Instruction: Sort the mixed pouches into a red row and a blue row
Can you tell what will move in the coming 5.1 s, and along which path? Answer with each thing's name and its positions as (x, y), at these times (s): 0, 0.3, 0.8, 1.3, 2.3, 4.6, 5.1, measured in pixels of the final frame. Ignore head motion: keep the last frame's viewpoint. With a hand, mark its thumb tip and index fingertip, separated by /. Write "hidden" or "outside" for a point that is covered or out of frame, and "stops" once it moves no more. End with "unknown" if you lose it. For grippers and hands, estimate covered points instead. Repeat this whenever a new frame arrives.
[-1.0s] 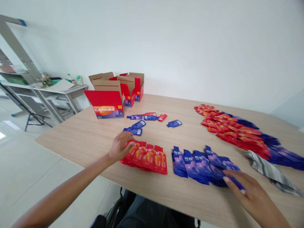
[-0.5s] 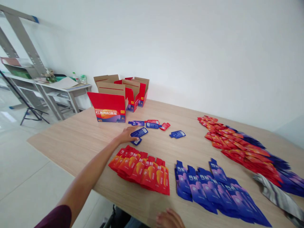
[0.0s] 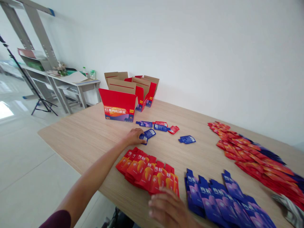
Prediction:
blue pouch: (143, 139) (144, 140) (143, 140) (143, 139) (126, 135) hidden outside
blue pouch: (149, 134) (150, 134) (150, 136) (149, 135) (147, 131) hidden (115, 173)
blue pouch: (187, 139) (187, 139) (187, 139) (187, 139) (184, 145) (201, 194) (229, 222)
blue pouch: (161, 128) (161, 128) (160, 129) (161, 138) (164, 140) stops
left hand: (146, 143)/(145, 133) (147, 146)/(147, 134) (147, 148)/(146, 137) (146, 146)/(147, 133) (143, 134)/(142, 135) unknown
right hand: (154, 212)/(149, 200) (155, 142)/(152, 137) (159, 131)/(159, 131) (160, 143)/(161, 142) (187, 148)/(184, 147) (203, 189)/(197, 181) (158, 220)/(155, 189)

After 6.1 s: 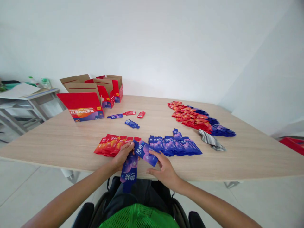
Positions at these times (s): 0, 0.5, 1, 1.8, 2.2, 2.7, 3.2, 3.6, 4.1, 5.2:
blue pouch: (129, 172) (137, 171) (143, 177) (143, 174) (143, 176) (148, 155) (147, 162) (150, 163) (172, 142) (173, 144)
blue pouch: (146, 153) (155, 152) (170, 142) (170, 144) (169, 143) (169, 143) (169, 143) (169, 143) hidden hidden
left hand: (135, 142)/(133, 150) (143, 142)/(140, 151) (145, 148)/(148, 155) (142, 146)/(146, 152) (141, 145)/(146, 152) (141, 148)/(147, 151) (138, 147)/(142, 156) (138, 145)/(147, 150) (146, 154)/(156, 160) (152, 157)/(155, 161)
right hand: (145, 170)/(147, 153) (156, 165)/(156, 155) (169, 145)/(172, 141) (161, 150)/(166, 146) (151, 174)/(143, 173) (150, 154)/(150, 158) (147, 166)/(145, 162) (157, 161)/(150, 160) (171, 143)/(174, 140) (175, 132)/(181, 133)

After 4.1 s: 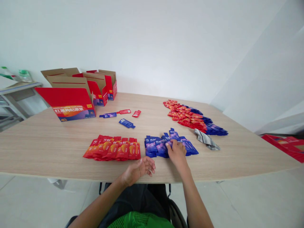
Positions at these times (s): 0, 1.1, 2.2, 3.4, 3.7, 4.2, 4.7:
left hand: (142, 158)/(153, 164) (149, 161)/(151, 165) (150, 162)/(152, 166) (156, 189)/(156, 187) (138, 176)/(143, 176) (104, 120)/(102, 125) (106, 120)/(105, 115)
right hand: (168, 144)/(171, 141) (171, 133)/(177, 133) (183, 137)/(182, 138) (156, 143)/(156, 143) (148, 152)/(146, 151) unknown

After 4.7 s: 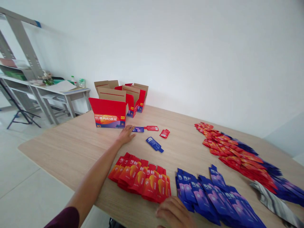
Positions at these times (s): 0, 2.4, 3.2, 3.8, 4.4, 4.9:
blue pouch: (154, 144) (208, 169) (218, 177) stops
blue pouch: (138, 129) (119, 136) (117, 138) (123, 146) (112, 160) (134, 205)
left hand: (134, 135)/(134, 128) (121, 136)/(116, 138) (120, 138)/(114, 139) (124, 149)/(122, 143) (115, 163)/(115, 155) (149, 203)/(153, 184)
right hand: (156, 226)/(156, 213) (222, 156)/(221, 165) (228, 186)/(222, 184) (211, 172)/(214, 181) (174, 192)/(171, 184) (151, 214)/(143, 204)

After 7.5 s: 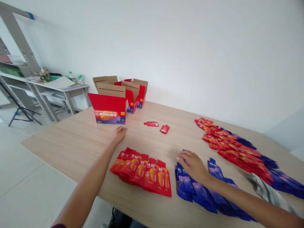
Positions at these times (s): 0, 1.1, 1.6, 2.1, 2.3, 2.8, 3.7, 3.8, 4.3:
red pouch: (152, 124) (147, 125) (141, 140) (133, 128) (129, 125) (117, 136) (105, 156) (102, 154) (108, 161)
red pouch: (165, 129) (160, 130) (151, 140) (161, 148) (168, 150) (167, 167) (167, 162) (160, 166) (151, 171)
left hand: (127, 128)/(125, 133) (127, 127)/(126, 132) (138, 145)/(139, 138) (132, 130)/(129, 129) (128, 125)/(123, 124) (116, 138)/(109, 136) (101, 160)/(98, 156) (102, 162)/(99, 155) (109, 173)/(106, 159)
right hand: (178, 158)/(177, 159) (145, 131)/(149, 128) (146, 145)/(147, 136) (156, 148)/(159, 147) (164, 147)/(165, 148) (175, 160)/(160, 163) (170, 165)/(165, 154) (164, 168)/(159, 159) (148, 180)/(149, 167)

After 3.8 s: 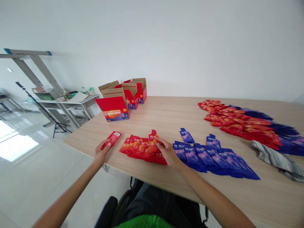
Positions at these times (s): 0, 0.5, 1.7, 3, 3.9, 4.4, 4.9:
red pouch: (112, 139) (114, 142) (148, 142) (146, 147) stops
red pouch: (154, 142) (148, 147) hidden hidden hidden hidden hidden
left hand: (111, 143)/(109, 141) (115, 148)/(113, 141) (146, 131)/(145, 140) (143, 148)/(147, 139) (147, 179)/(151, 163) (150, 165)/(150, 151) (151, 166)/(150, 151)
right hand: (156, 142)/(154, 138) (146, 152)/(147, 145) (154, 149)/(152, 147) (144, 171)/(144, 150) (147, 162)/(147, 149) (178, 144)/(175, 142) unknown

